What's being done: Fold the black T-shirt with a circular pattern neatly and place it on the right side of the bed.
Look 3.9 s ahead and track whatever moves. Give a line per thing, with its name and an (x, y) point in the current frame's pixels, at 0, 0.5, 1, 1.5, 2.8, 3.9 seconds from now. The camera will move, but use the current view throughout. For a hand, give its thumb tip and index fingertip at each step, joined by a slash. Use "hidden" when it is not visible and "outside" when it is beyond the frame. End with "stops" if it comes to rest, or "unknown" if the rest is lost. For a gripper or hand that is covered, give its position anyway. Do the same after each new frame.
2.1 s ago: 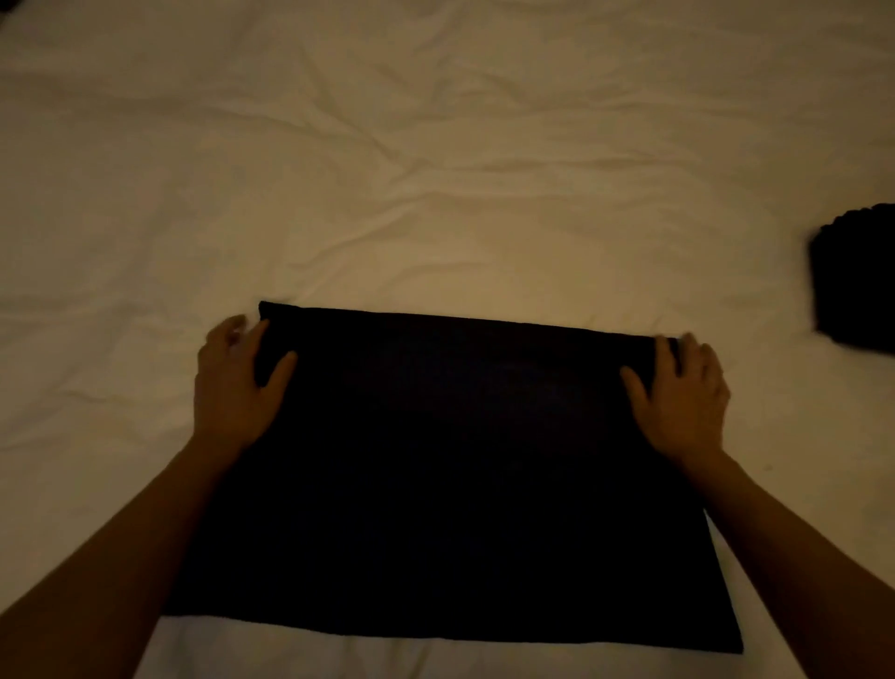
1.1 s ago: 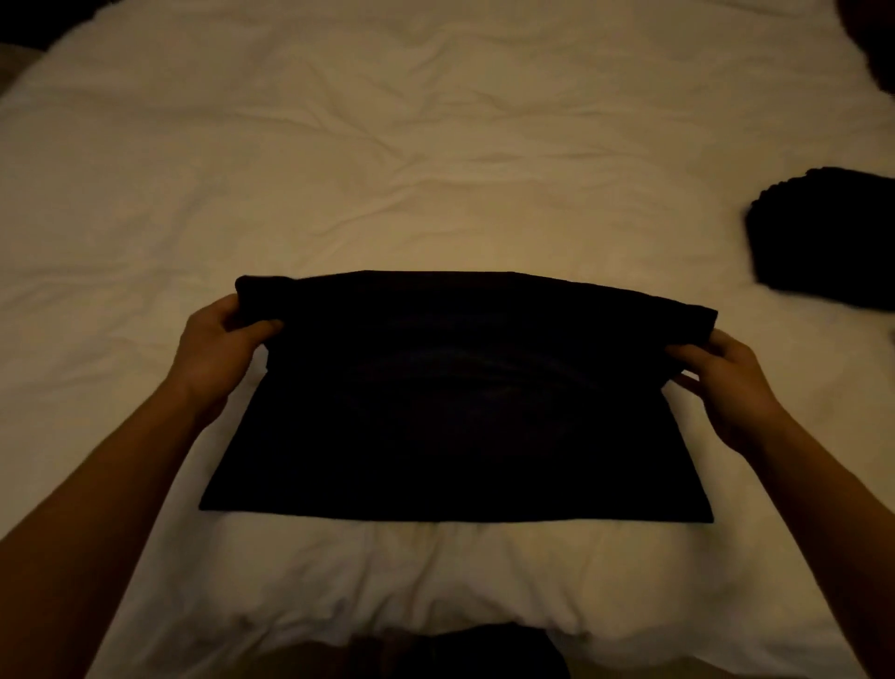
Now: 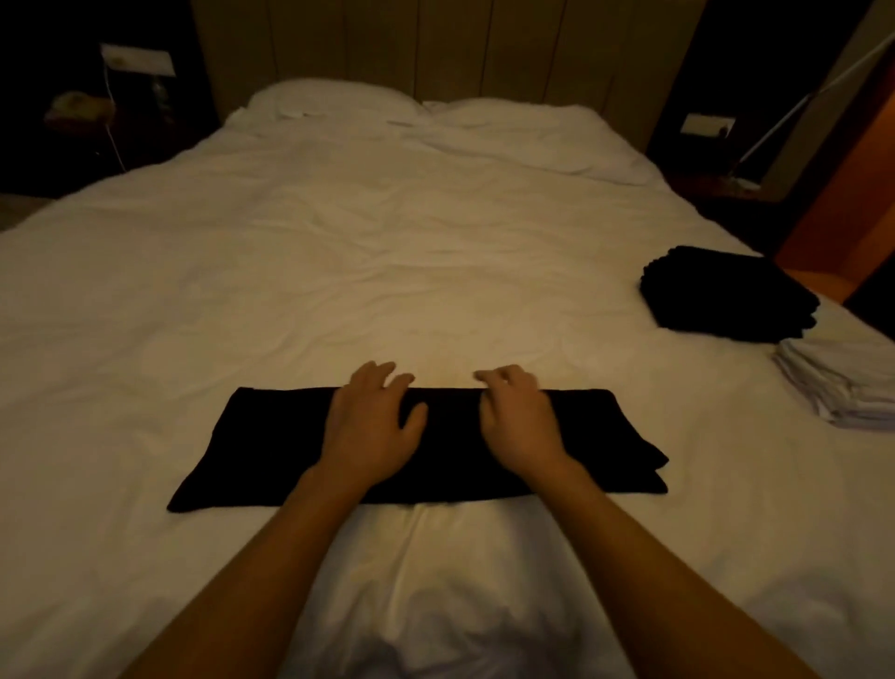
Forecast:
black T-shirt: (436, 445) (432, 450) (438, 448) (434, 448) (462, 445) (333, 453)
left hand: (426, 403)/(409, 375) (319, 418)/(300, 402) (253, 409)/(251, 439) (245, 424)/(228, 439) (444, 457)/(441, 404) (245, 406)/(257, 439)
right hand: (487, 395)/(479, 373) (529, 421)/(538, 404) (604, 413)/(608, 434) (611, 415)/(614, 431) (583, 348)/(574, 343) (208, 470)/(231, 433)

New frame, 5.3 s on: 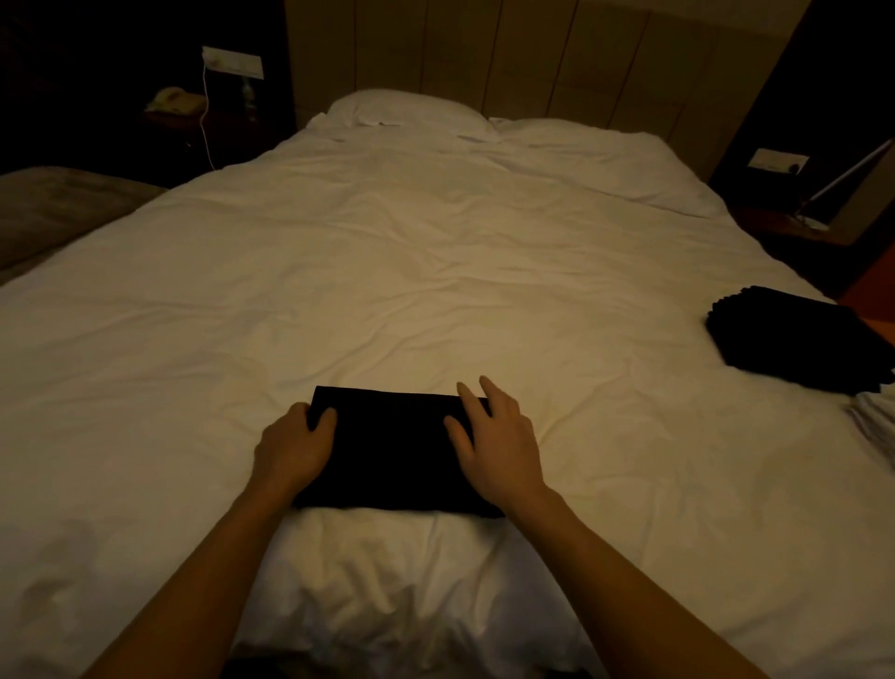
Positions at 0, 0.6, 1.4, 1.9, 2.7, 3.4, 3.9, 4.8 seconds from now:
black T-shirt: (406, 451) (414, 453) (434, 433) (706, 325) outside (861, 295) (812, 322) (797, 326)
stack of folded black clothes: (799, 340) (799, 340) (799, 340) (799, 340) (799, 340) (799, 340) (799, 340) (825, 351)
left hand: (330, 407)/(315, 415) (385, 421)/(372, 390) (377, 385)/(382, 391) (617, 265)/(605, 281) (869, 259)/(855, 265) (817, 264)/(799, 273) (769, 295)/(750, 302) (771, 294)/(756, 324)
right hand: (451, 415)/(461, 385) (451, 423)/(464, 391) (501, 422)/(515, 419) (787, 313)/(799, 311) outside outside (852, 318)/(852, 325) (840, 319)/(815, 341)

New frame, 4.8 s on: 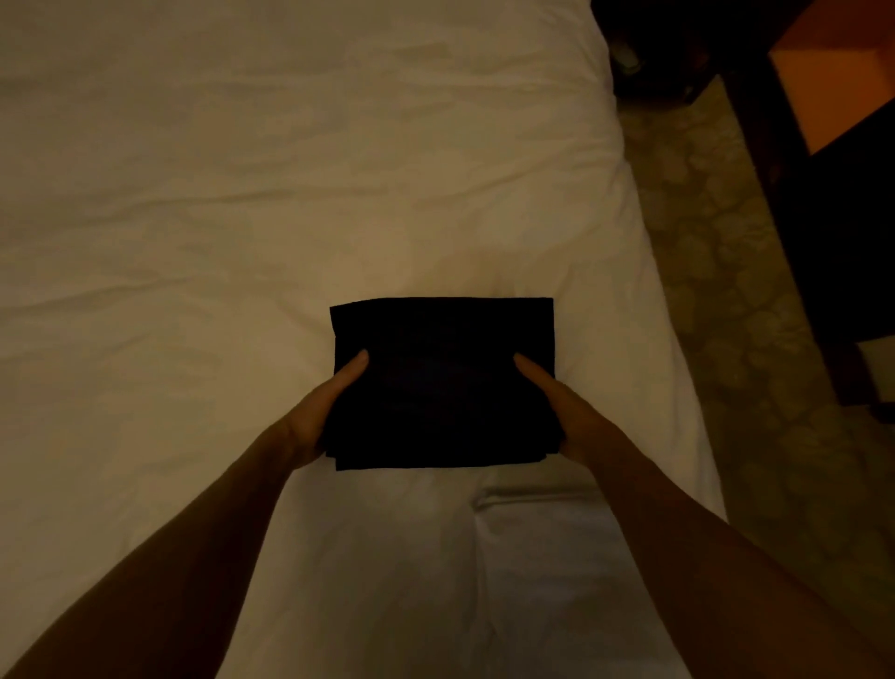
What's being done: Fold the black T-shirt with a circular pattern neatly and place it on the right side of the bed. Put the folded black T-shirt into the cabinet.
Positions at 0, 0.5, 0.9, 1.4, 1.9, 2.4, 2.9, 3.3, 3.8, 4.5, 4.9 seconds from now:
black T-shirt: (442, 378) (451, 408) (792, 650) outside outside outside outside outside outside (881, 29) (851, 67)
stack of folded black clothes: (441, 456) (443, 510) outside outside outside outside outside outside outside (848, 47) (822, 80)
left hand: (376, 352)/(395, 366) (356, 367)/(393, 370) (637, 535)/(655, 510) outside outside outside outside outside outside outside/(856, 17) (844, 36)/(836, 50)
right hand: (510, 358)/(494, 370) (547, 381)/(522, 390) outside/(867, 533) outside outside outside outside outside outside outside/(876, 85) (859, 91)/(850, 103)

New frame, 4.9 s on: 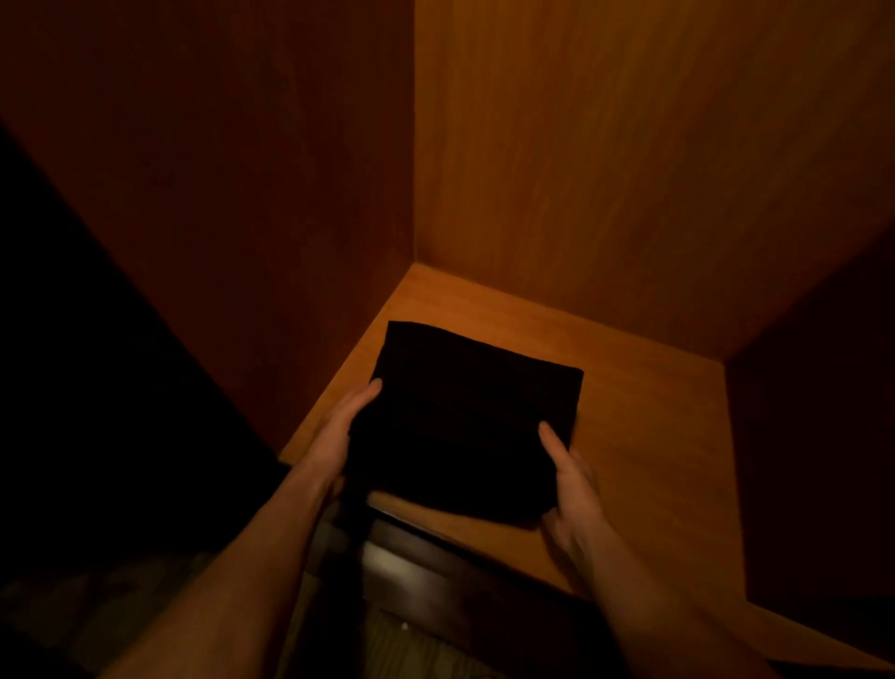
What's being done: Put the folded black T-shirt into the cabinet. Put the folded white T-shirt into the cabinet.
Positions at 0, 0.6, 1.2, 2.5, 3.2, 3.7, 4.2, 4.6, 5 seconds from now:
black T-shirt: (468, 416) (463, 410) (461, 329) (464, 280) stops
stack of folded black clothes: (456, 489) (449, 478) (450, 381) (450, 325) stops
left hand: (384, 382)/(398, 385) (385, 415)/(373, 418) (390, 334)/(401, 339) (405, 316)/(390, 321) (424, 338)/(409, 323) (460, 387)/(447, 381) unknown
right hand: (533, 430)/(529, 428) (539, 423)/(531, 443) (514, 354)/(509, 366) (514, 306)/(532, 307) (502, 339)/(510, 342) (530, 405)/(538, 414) unknown

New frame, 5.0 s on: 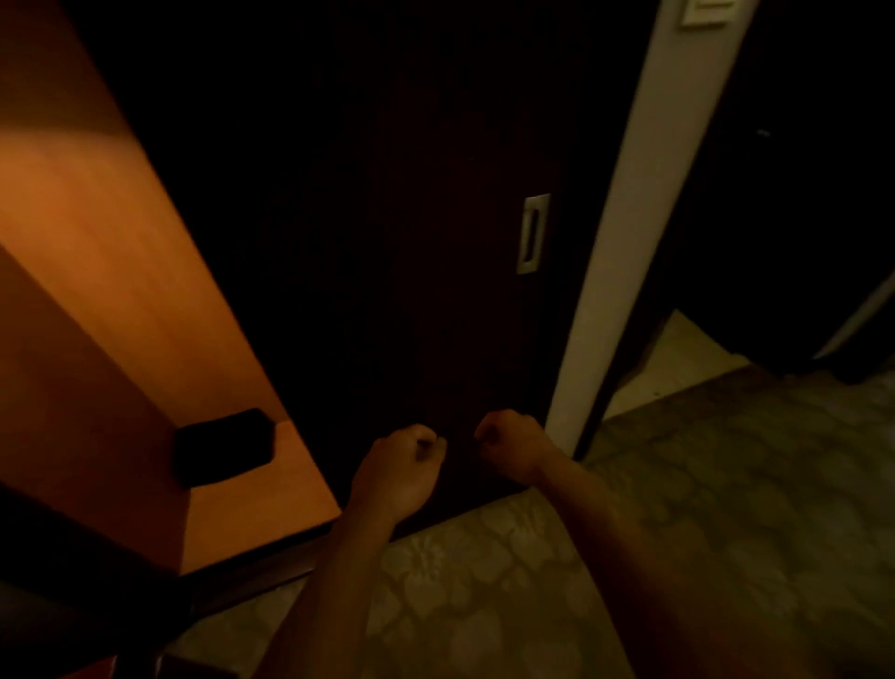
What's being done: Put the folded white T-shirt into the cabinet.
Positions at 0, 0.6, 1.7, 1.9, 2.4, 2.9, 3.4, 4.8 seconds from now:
left hand: (443, 433)/(441, 434) (773, 420)/(766, 428) outside outside outside outside outside outside
right hand: (482, 444)/(474, 438) (839, 486)/(816, 465) outside outside outside outside outside outside

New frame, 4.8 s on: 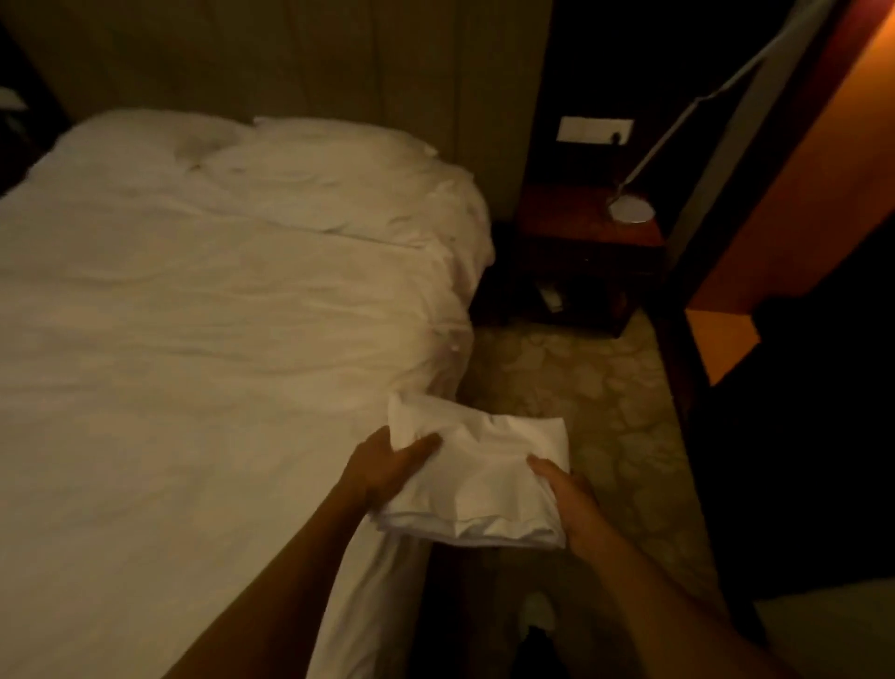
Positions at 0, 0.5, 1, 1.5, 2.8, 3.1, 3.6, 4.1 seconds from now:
folded white T-shirt: (478, 472) (661, 326) (667, 265) (710, 237) (736, 327) stops
left hand: (442, 432)/(420, 427) (641, 294)/(618, 299) (664, 231)/(650, 238) (713, 205)/(691, 213) (732, 311)/(739, 304) (731, 315)/(745, 303) (709, 324)/(722, 317) (719, 316)/(738, 312)
right hand: (521, 453)/(539, 465) (714, 320)/(712, 339) (702, 264)/(701, 291) (737, 248)/(740, 271) (749, 337)/(774, 341) (743, 348)/(760, 352) (718, 347)/(747, 346) (723, 349)/(750, 345)

